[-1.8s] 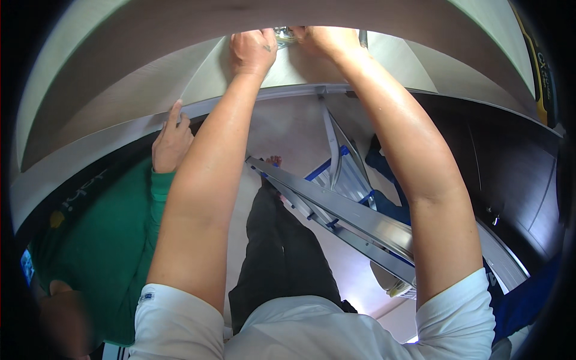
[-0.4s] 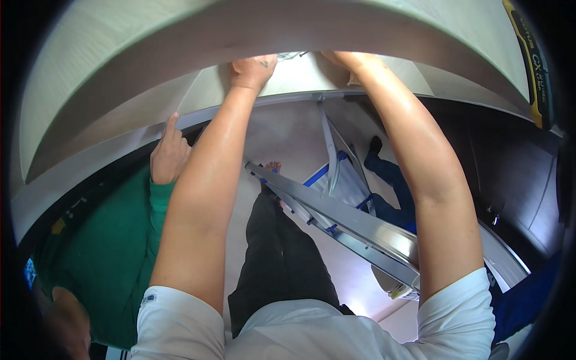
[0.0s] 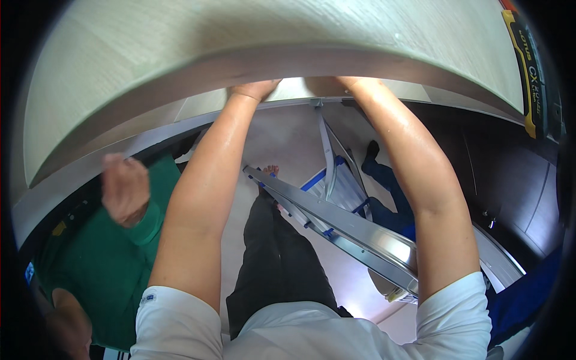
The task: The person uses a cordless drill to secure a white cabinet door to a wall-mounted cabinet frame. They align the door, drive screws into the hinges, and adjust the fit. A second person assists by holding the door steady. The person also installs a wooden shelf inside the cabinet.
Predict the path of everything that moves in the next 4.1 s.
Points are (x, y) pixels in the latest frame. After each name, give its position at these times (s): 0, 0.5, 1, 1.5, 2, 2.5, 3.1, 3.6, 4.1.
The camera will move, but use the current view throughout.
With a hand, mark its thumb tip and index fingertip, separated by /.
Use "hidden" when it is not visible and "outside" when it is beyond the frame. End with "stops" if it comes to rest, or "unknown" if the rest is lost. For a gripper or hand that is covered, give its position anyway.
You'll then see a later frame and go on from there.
left hand: (282, 58)/(275, 52) (286, 56)/(277, 51) (287, 56)/(276, 49) (287, 56)/(276, 49) (288, 54)/(277, 47) (286, 57)/(277, 48) (291, 57)/(284, 50) (268, 49)/(268, 44) (329, 165)/(318, 174)
right hand: (312, 57)/(320, 48) (323, 68)/(325, 63) (308, 54)/(313, 51) (301, 50)/(305, 50) (303, 50)/(305, 47) (312, 49)/(312, 46) (327, 50)/(327, 49) (316, 48)/(317, 47) (388, 164)/(402, 139)

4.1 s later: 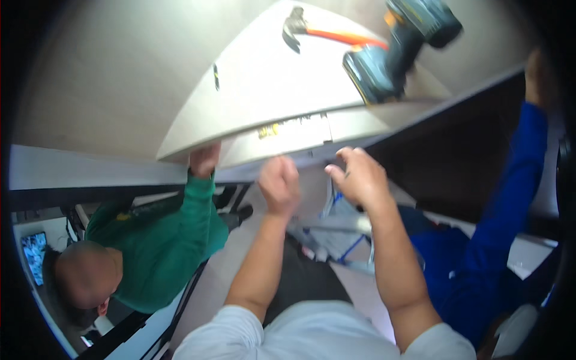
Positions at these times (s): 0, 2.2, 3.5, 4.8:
right hand: (332, 166)/(342, 152) (549, 110)/(510, 90) unknown

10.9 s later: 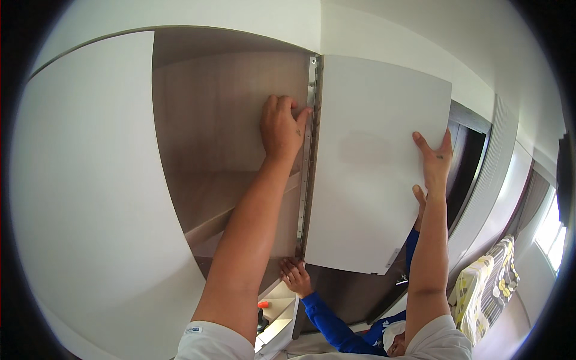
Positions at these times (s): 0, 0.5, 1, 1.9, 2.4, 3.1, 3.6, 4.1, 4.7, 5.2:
white cabinet door with long hinge: (375, 165) (375, 163) (375, 163) (375, 163) (374, 166) (375, 162) (375, 162) (332, 258) stops
right hand: (417, 132)/(434, 123) (417, 132)/(433, 123) (417, 132)/(432, 123) (421, 131)/(441, 123) (422, 139)/(446, 132) (429, 151)/(455, 148) (405, 190)/(426, 178) (265, 272)/(263, 267) (253, 287)/(253, 279) (255, 322)/(262, 301)

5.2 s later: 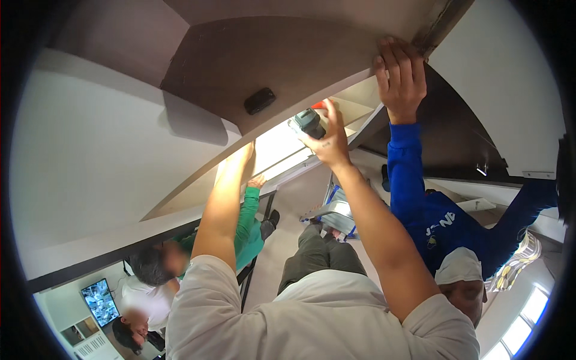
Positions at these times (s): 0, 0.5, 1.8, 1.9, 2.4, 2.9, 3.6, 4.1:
gray and yellow cordless drill: (310, 124) (322, 130) (358, 181) (359, 182) (387, 199) (413, 237) hidden (498, 347)
thin black drill bit: hidden (268, 148) (315, 142) (314, 142) hidden hidden hidden hidden
left hand: (241, 121)/(238, 121) (260, 148)/(266, 144) (294, 145)/(301, 145) (297, 143)/(304, 144) (300, 104)/(297, 99) (331, 59)/(331, 57) unknown
right hand: (304, 133)/(325, 101) (313, 136)/(316, 122) (355, 186)/(356, 172) (358, 187)/(358, 173) (384, 208)/(385, 188) (393, 236)/(405, 208) (465, 332)/(521, 237) (453, 330)/(509, 242)

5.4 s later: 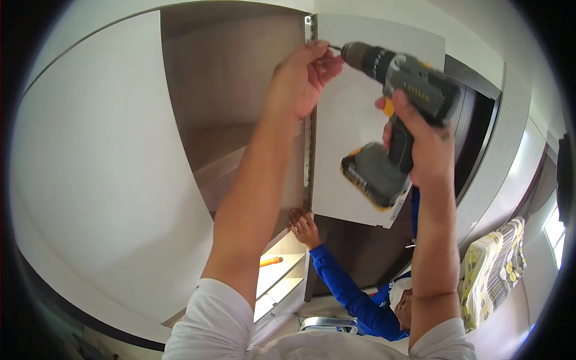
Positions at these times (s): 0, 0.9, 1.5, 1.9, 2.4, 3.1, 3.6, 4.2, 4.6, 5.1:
gray and yellow cordless drill: (402, 121) (420, 93) (412, 85) (411, 83) (403, 89) (382, 53) (379, 60) (393, 64) (390, 65) (389, 69)
small screw: (326, 45) (316, 36) (310, 30) (310, 25) (316, 35) (310, 17) hidden hidden hidden hidden
left hand: (318, 45)/(326, 48) (307, 35)/(307, 35) (302, 23)/(309, 30) (299, 22)/(310, 33) (309, 29)/(312, 27) (308, 21)/(305, 20) (311, 20)/(308, 21) (313, 11)/(308, 13) (304, 17)/(298, 19) (307, 16)/(300, 17)
right hand: (395, 92)/(390, 90) (395, 38)/(399, 52) (392, 48)/(388, 55) (388, 47)/(386, 53) (383, 55)/(382, 59) (346, 23)/(361, 35) (341, 19)/(355, 34) (334, 20)/(358, 28) (319, 21)/(350, 25) (325, 19)/(353, 27)

